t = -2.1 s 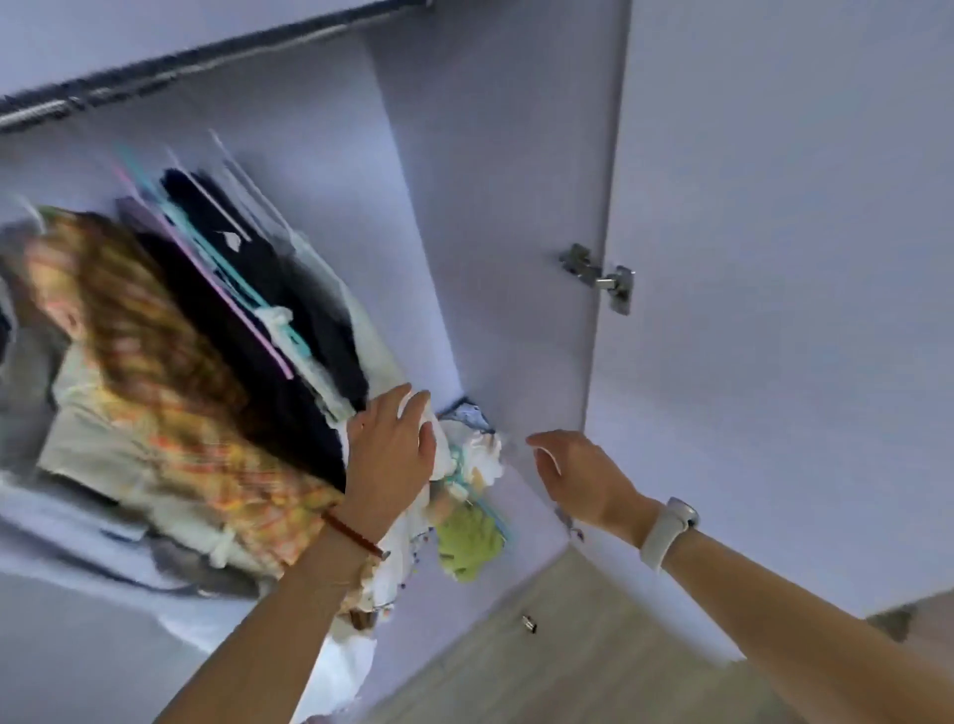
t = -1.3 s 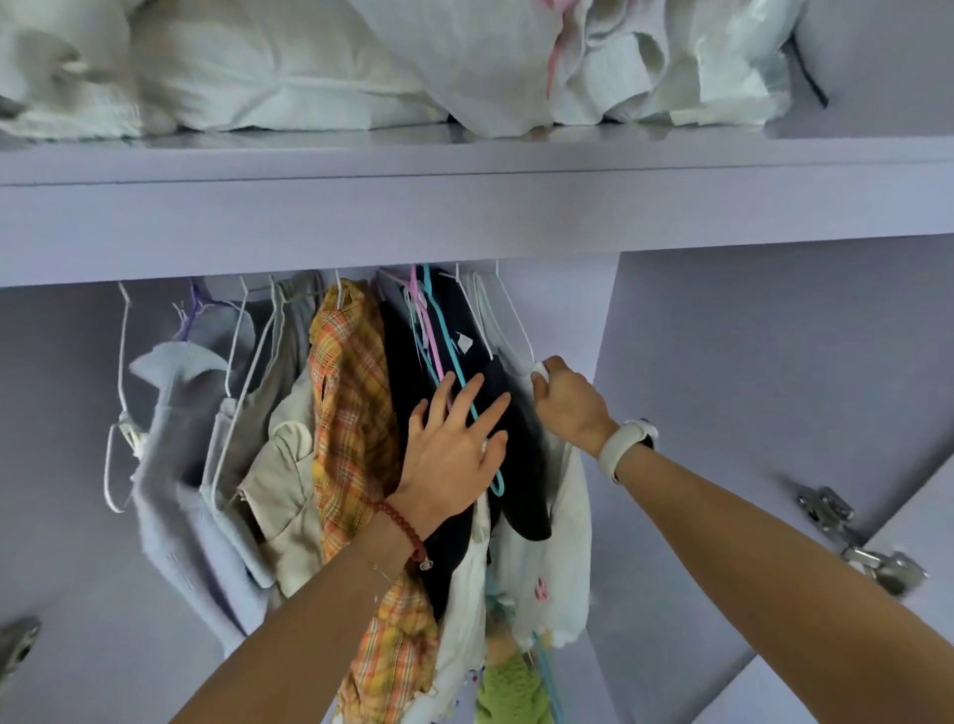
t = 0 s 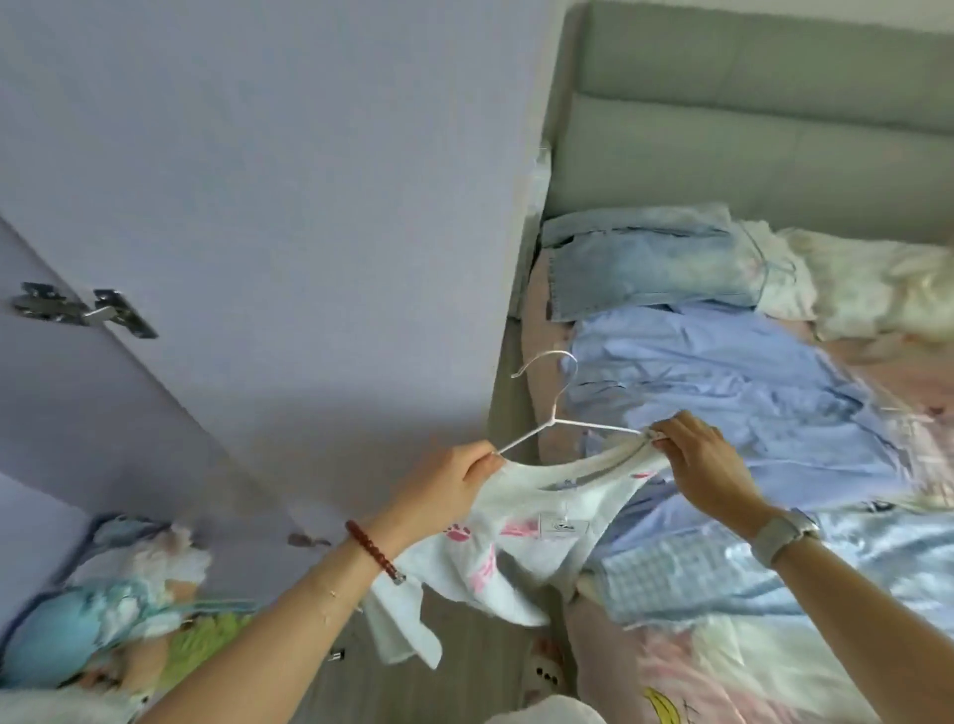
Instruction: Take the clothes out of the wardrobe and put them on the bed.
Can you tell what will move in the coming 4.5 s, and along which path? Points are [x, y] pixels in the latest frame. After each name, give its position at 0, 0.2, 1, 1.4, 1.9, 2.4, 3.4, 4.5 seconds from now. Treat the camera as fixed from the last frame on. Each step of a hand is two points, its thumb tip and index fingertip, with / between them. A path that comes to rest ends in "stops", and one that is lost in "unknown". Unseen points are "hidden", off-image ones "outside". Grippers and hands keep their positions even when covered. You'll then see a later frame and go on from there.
white T-shirt with pink print on hanger: [499, 549] [587, 511] [747, 371] [714, 406] [726, 407] stops
left hand: [497, 456]/[483, 482] [627, 389]/[614, 409] [788, 385]/[781, 361] [750, 433]/[746, 412] [730, 410]/[726, 397] [658, 316]/[651, 292] outside outside
right hand: [662, 445]/[655, 439] [777, 453]/[770, 448] outside/[939, 417] [922, 460]/[915, 469] [826, 427]/[835, 417] [700, 322]/[692, 308] outside outside

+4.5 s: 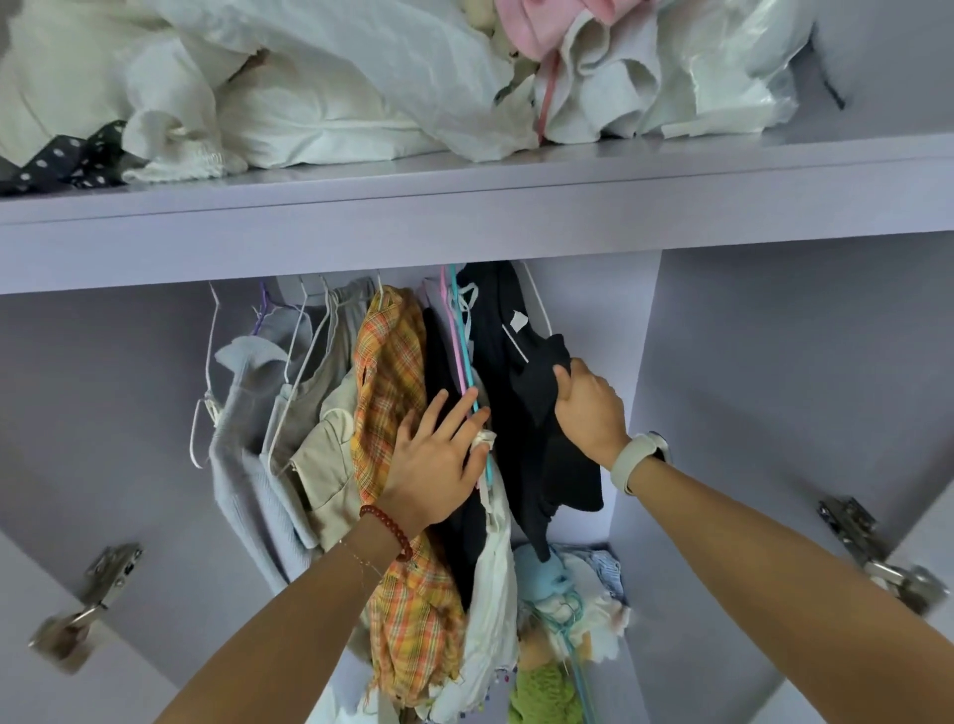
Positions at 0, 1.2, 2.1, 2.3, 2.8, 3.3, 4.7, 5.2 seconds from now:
cream strappy dress on teal hanger: [489, 597] hidden hidden hidden hidden hidden [500, 551] [511, 542]

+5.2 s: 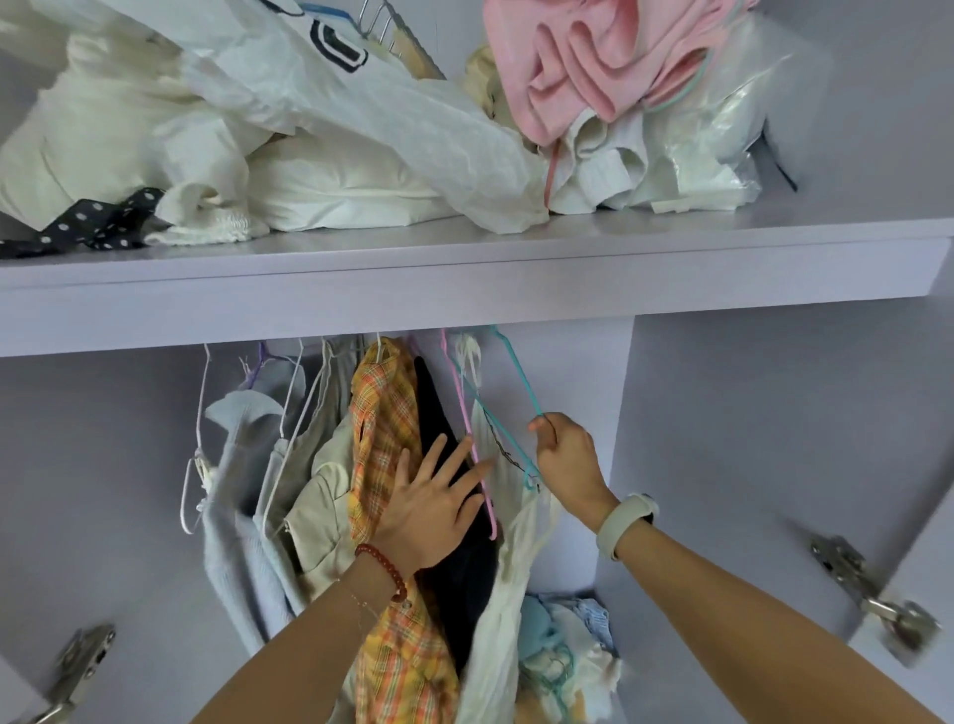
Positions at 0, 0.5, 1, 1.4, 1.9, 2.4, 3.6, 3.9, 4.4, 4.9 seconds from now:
cream strappy dress on teal hanger: [504, 597] [538, 644] outside hidden hidden hidden hidden hidden hidden hidden
left hand: [478, 491]/[486, 454] [513, 504]/[517, 467] outside/[705, 658] outside unknown
right hand: [548, 423]/[529, 426] [687, 571]/[671, 580] outside unknown

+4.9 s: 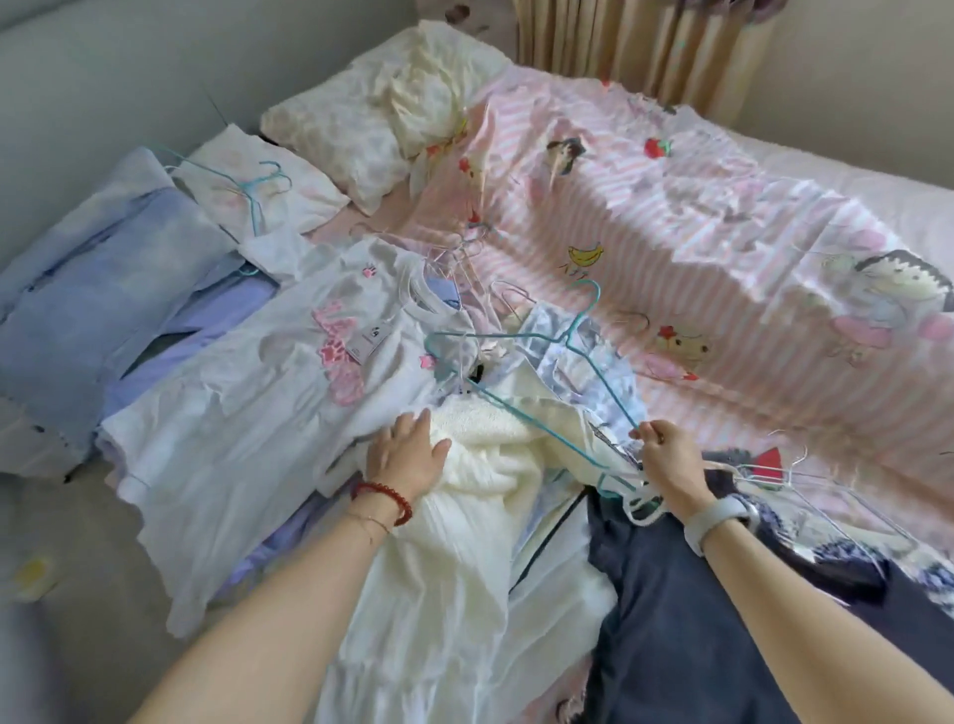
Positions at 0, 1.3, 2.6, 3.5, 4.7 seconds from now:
cream strappy dress on teal hanger: [455, 537] [426, 521] stops
black trousers on pink hanger: outside outside outside outside [117, 674]
left hand: [444, 435]/[423, 402] outside unknown
right hand: [647, 421]/[632, 433] outside unknown

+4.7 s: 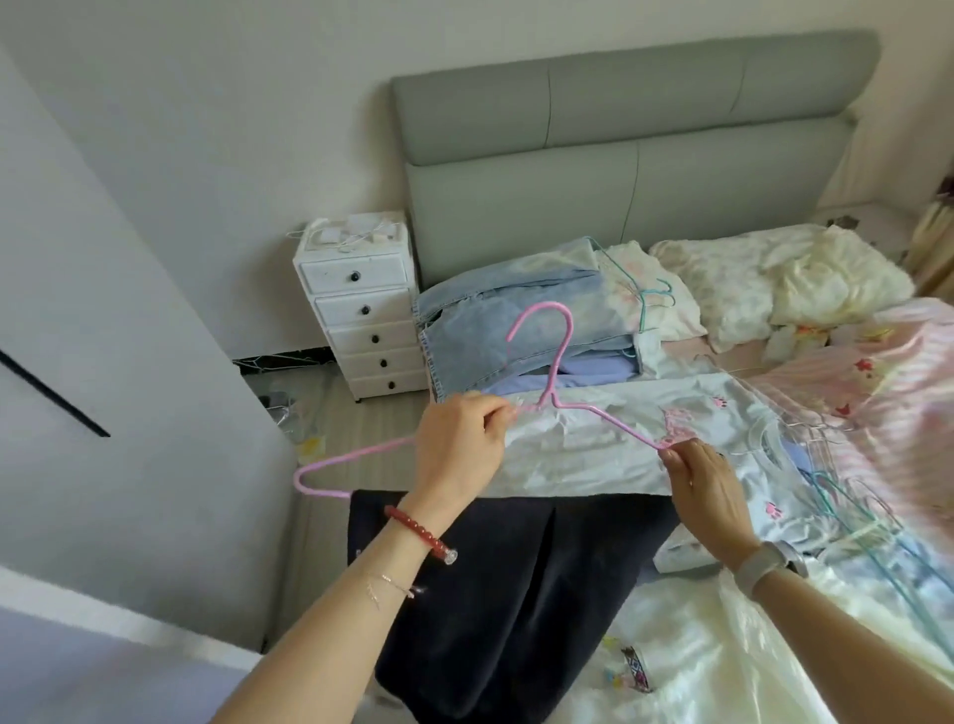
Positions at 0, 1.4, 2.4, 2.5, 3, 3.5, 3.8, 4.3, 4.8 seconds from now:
black trousers on pink hanger: [507, 590] [527, 328] stops
left hand: [509, 401]/[512, 410] [538, 341]/[533, 321] [510, 307]/[503, 289] [500, 341]/[493, 321] [345, 716]/[346, 675] outside unknown
right hand: [665, 447]/[672, 469] [642, 303]/[639, 304] [591, 320]/[590, 304] [586, 346]/[585, 331] [440, 650]/[431, 635] outside unknown

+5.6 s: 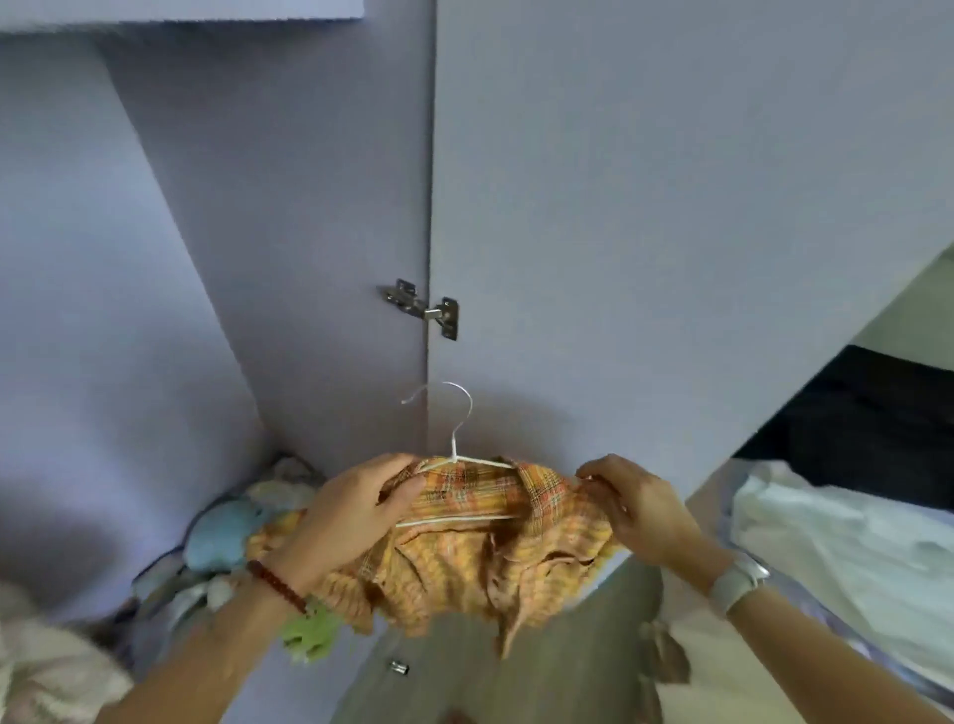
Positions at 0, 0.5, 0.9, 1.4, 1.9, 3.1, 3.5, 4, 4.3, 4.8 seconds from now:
orange plaid shirt on hanger: [455, 552] [755, 689] outside outside outside outside outside hidden hidden hidden
beige garment on white hanger: [45, 664] [45, 664] [45, 664] [45, 664] [45, 664] [45, 664] [45, 664] [45, 664] outside outside
left hand: [424, 478]/[424, 465] [748, 574]/[731, 597] outside outside outside [690, 628]/[693, 597] [365, 601]/[357, 567] outside outside outside
right hand: [592, 478]/[579, 470] [903, 647]/[898, 619] outside outside outside [789, 610]/[767, 588] [501, 556]/[482, 529] outside outside outside

